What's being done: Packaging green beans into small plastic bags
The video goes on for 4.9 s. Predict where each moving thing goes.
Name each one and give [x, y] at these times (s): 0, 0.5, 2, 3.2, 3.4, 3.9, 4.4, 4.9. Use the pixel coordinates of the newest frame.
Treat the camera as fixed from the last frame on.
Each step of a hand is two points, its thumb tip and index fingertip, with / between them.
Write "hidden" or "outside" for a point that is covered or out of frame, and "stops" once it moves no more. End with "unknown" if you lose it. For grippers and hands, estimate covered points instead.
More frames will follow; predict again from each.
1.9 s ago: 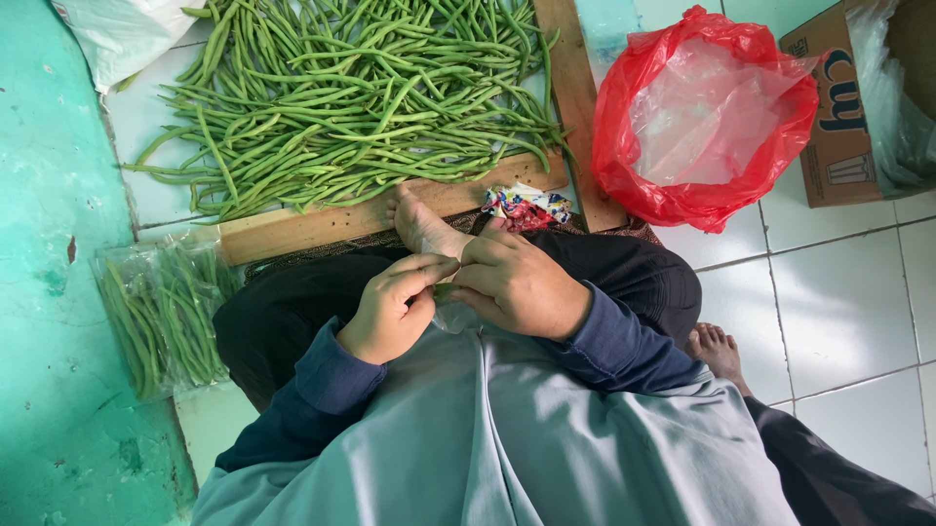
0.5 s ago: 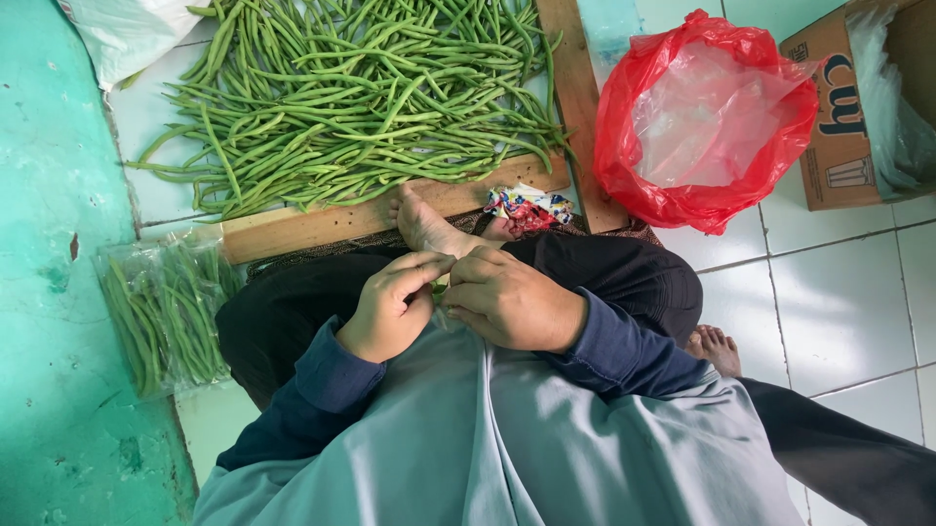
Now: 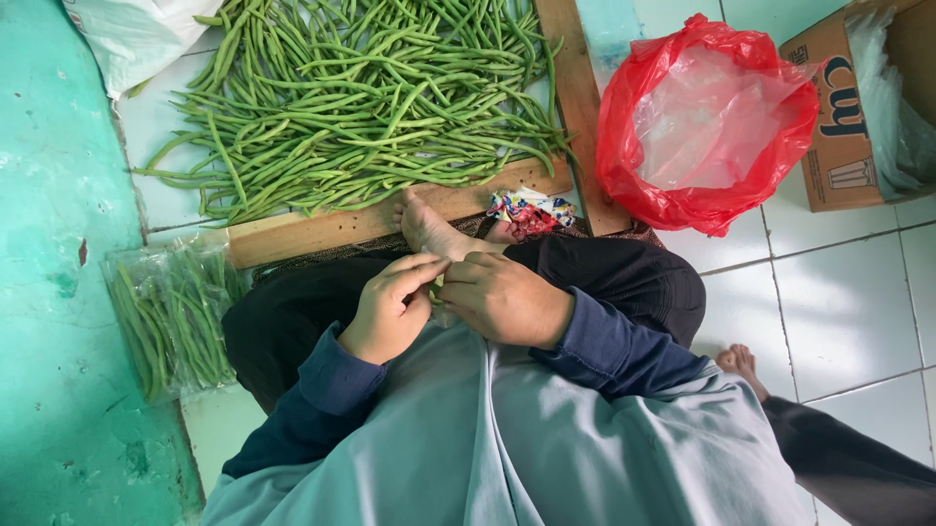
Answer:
clear plastic bag of green beans: [437, 298] [402, 256] [430, 223] [448, 222] [433, 222] [452, 232] stops
left hand: [422, 278]/[447, 261] [367, 232]/[369, 192] [469, 261]/[460, 241] [472, 261]/[463, 239] [463, 254]/[454, 233] [454, 251]/[452, 247] [448, 256]/[446, 245] [458, 256]/[454, 251]
right hand: [438, 309]/[441, 297] [413, 265]/[399, 238] [458, 249]/[466, 226] [475, 238]/[475, 228] [473, 255]/[475, 239] [476, 225]/[477, 215] [472, 235]/[475, 228] [475, 228]/[480, 223]

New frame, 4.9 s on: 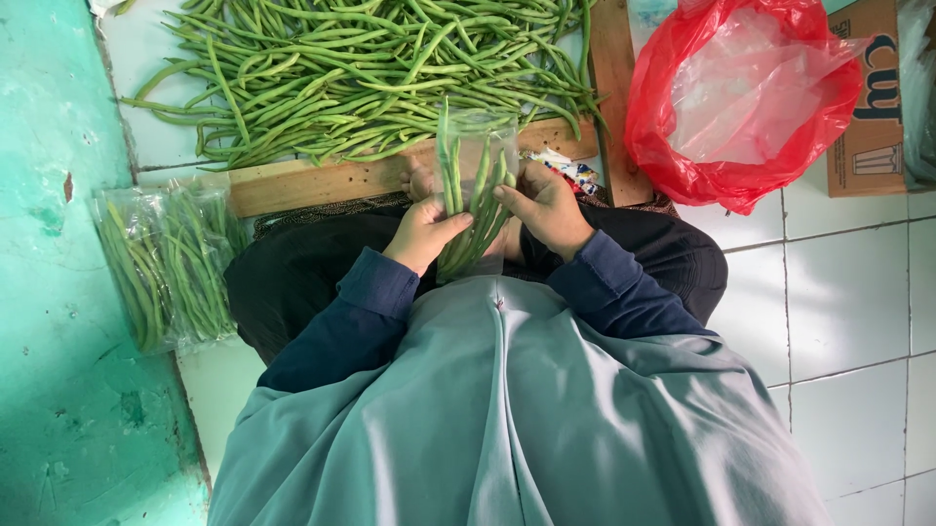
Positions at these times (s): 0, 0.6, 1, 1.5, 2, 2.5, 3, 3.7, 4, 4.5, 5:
clear plastic bag of green beans: [474, 190] [475, 177] [463, 156] [461, 142] [445, 142] [417, 164] [409, 171] [407, 180] [407, 176] [417, 179] [416, 190]
left hand: [481, 218]/[476, 211] [459, 197]/[472, 188] [437, 173]/[432, 142] [439, 192]/[433, 174] [361, 148]/[377, 159] [359, 149]/[385, 143] [363, 159]/[384, 144] [360, 166]/[368, 145] [364, 163]/[355, 145] [378, 169]/[372, 156] [371, 176]/[369, 158]
right hand: [497, 189]/[503, 183] [495, 162]/[511, 117] [481, 163]/[500, 158] [516, 111]/[521, 122] [544, 120]/[537, 133] [505, 168]/[496, 169] [495, 195]/[498, 190] [487, 229]/[483, 216] [497, 227]/[493, 203] [509, 204]/[508, 188] [521, 212]/[533, 205]

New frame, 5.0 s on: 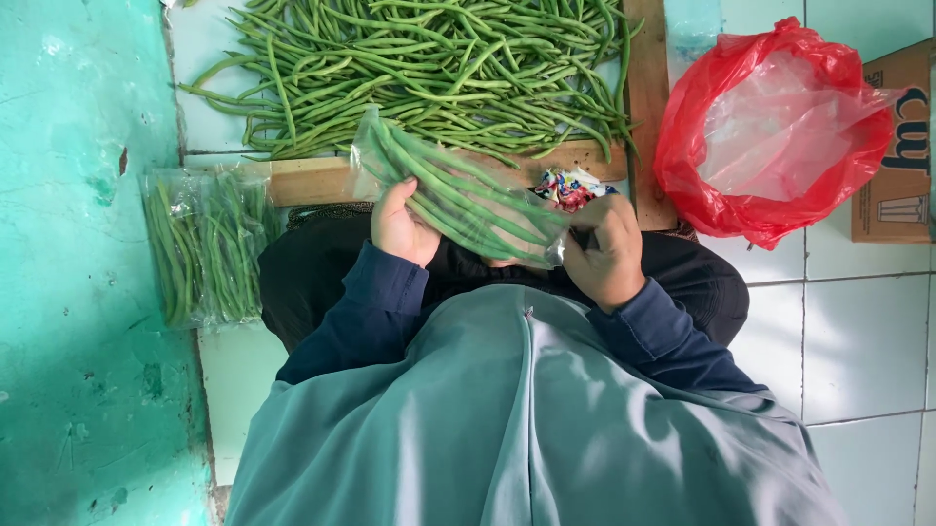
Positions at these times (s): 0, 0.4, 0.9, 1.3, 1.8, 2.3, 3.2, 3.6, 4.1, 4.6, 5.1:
clear plastic bag of green beans: [458, 193] [471, 204] [479, 206] [471, 193] [475, 191] [487, 195] [480, 199] [477, 197] [485, 198] [479, 202] [489, 200]
left hand: [415, 176]/[414, 159] [441, 180]/[440, 163] [458, 184]/[453, 176] [464, 185]/[454, 165] [459, 195]/[448, 163] [469, 194]/[482, 182] [463, 204]/[479, 191] [462, 192]/[478, 181] [465, 194]/[492, 179] [464, 213]/[482, 198] [466, 204]/[486, 196]
right hand: [558, 223]/[571, 217] [543, 240]/[537, 222] [547, 242]/[542, 228] [532, 250]/[535, 237] [556, 221]/[559, 216] [575, 224]/[579, 211] [559, 223]/[573, 214] [554, 235]/[556, 221] [567, 234]/[567, 216] [547, 206]/[548, 195] [557, 219]/[561, 200]

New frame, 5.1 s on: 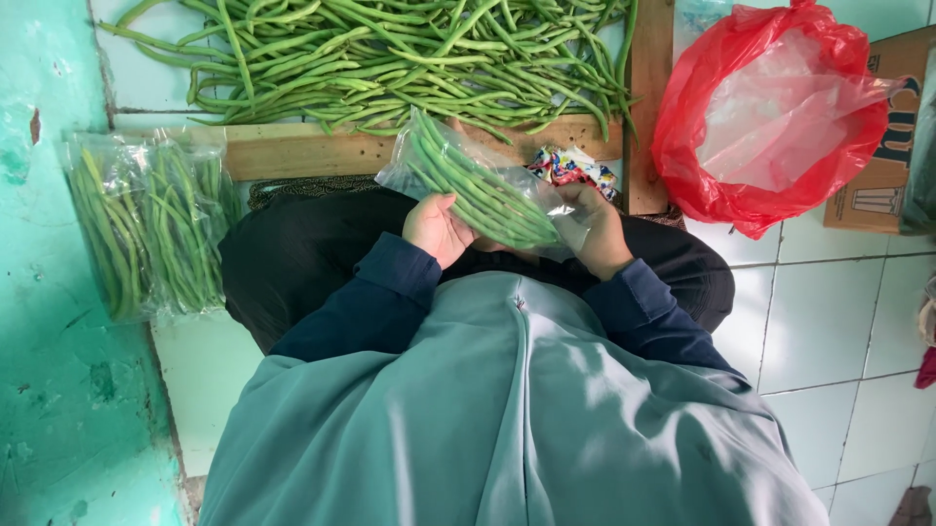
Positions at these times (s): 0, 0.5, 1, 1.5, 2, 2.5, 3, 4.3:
clear plastic bag of green beans: [480, 187] [470, 174] [456, 171] [447, 177] [440, 176] [431, 167] [403, 154] [431, 164]
single green bean: hidden hidden hidden hidden hidden [521, 164] [618, 184] [477, 173]
left hand: [454, 191]/[476, 182] [446, 180]/[473, 173] [433, 183]/[442, 175] [426, 180]/[435, 169] [417, 181]/[424, 168] [409, 166]/[415, 156] [376, 163]/[385, 153] [403, 170]/[414, 156]
right hand: [551, 211]/[556, 190] [563, 190]/[553, 175] [557, 122]/[557, 112] [504, 111]/[509, 110] [501, 131]/[505, 121] [544, 182]/[545, 172] [689, 221]/[689, 213] [528, 199]/[530, 186]

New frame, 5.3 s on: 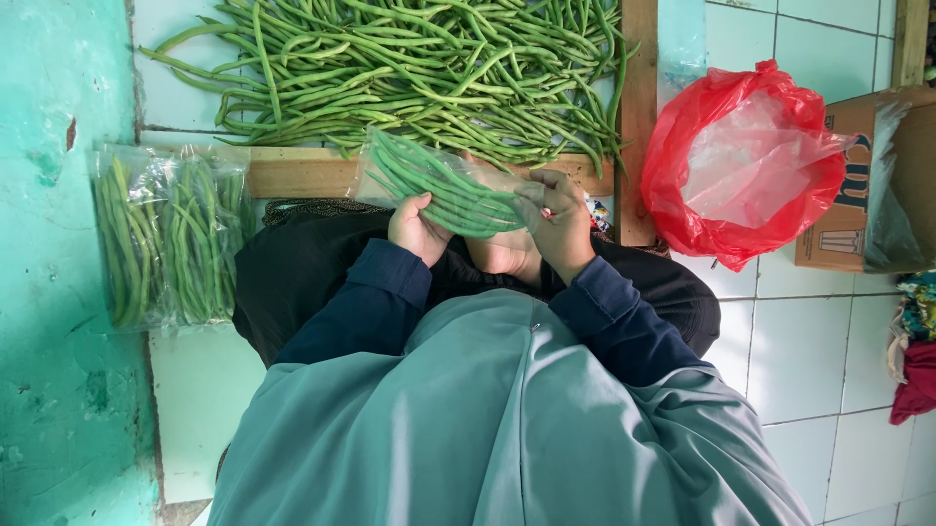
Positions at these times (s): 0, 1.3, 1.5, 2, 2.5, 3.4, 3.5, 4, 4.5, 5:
clear plastic bag of green beans: [443, 187] [526, 170] [575, 207] [566, 213] [567, 193] [560, 198] [558, 197] [563, 202] [580, 221] [583, 262]
left hand: [427, 192]/[438, 184] [444, 194]/[468, 193] [482, 220]/[476, 188] [539, 232]/[541, 215] [555, 213]/[547, 195] [557, 217]/[551, 205] [549, 215]/[543, 206] [536, 216]/[530, 211] [562, 237]/[552, 231] [573, 267]/[577, 249]
right hand: [515, 200]/[518, 189] [557, 184]/[558, 186] [590, 198]/[589, 196] [650, 205]/[650, 194] [571, 212]/[569, 197] [571, 209]/[579, 206] [570, 210]/[579, 206] [575, 210]/[583, 206] [586, 233]/[589, 221] [603, 264]/[597, 247]

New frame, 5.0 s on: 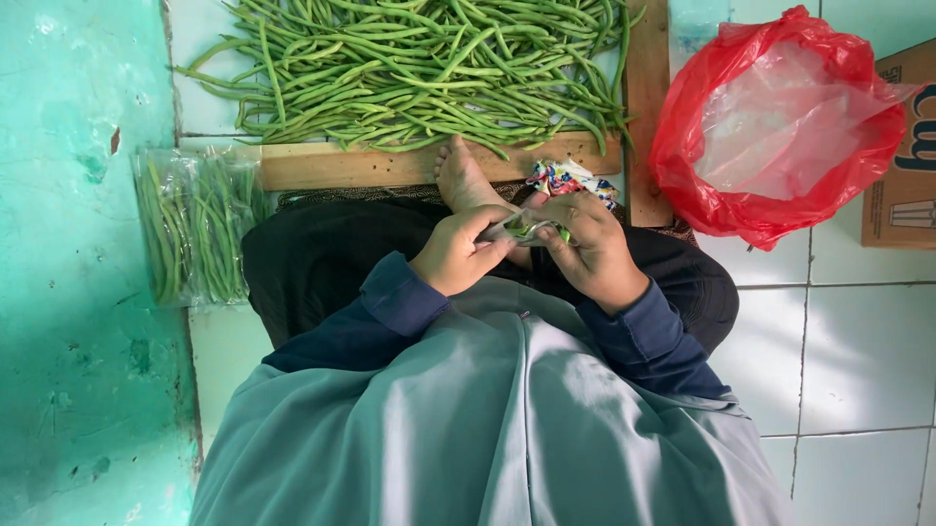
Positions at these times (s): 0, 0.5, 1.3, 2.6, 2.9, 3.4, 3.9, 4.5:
clear plastic bag of green beans: [524, 228] [507, 249] [483, 256] [219, 236] [196, 242] [177, 234] [189, 234] [169, 234]
left hand: [518, 235]/[521, 215] [500, 235]/[502, 240] [480, 247]/[476, 247] [211, 303]/[202, 306] [174, 319]/[166, 321] [158, 303]/[146, 307] [149, 312]/[170, 300] [135, 286]/[147, 279]
right hand: [539, 228]/[533, 210] [525, 254]/[519, 240] [484, 256]/[481, 242] [213, 154]/[204, 155] [191, 166]/[180, 167] [193, 189]/[158, 167] [221, 189]/[192, 167] [253, 203]/[232, 199]

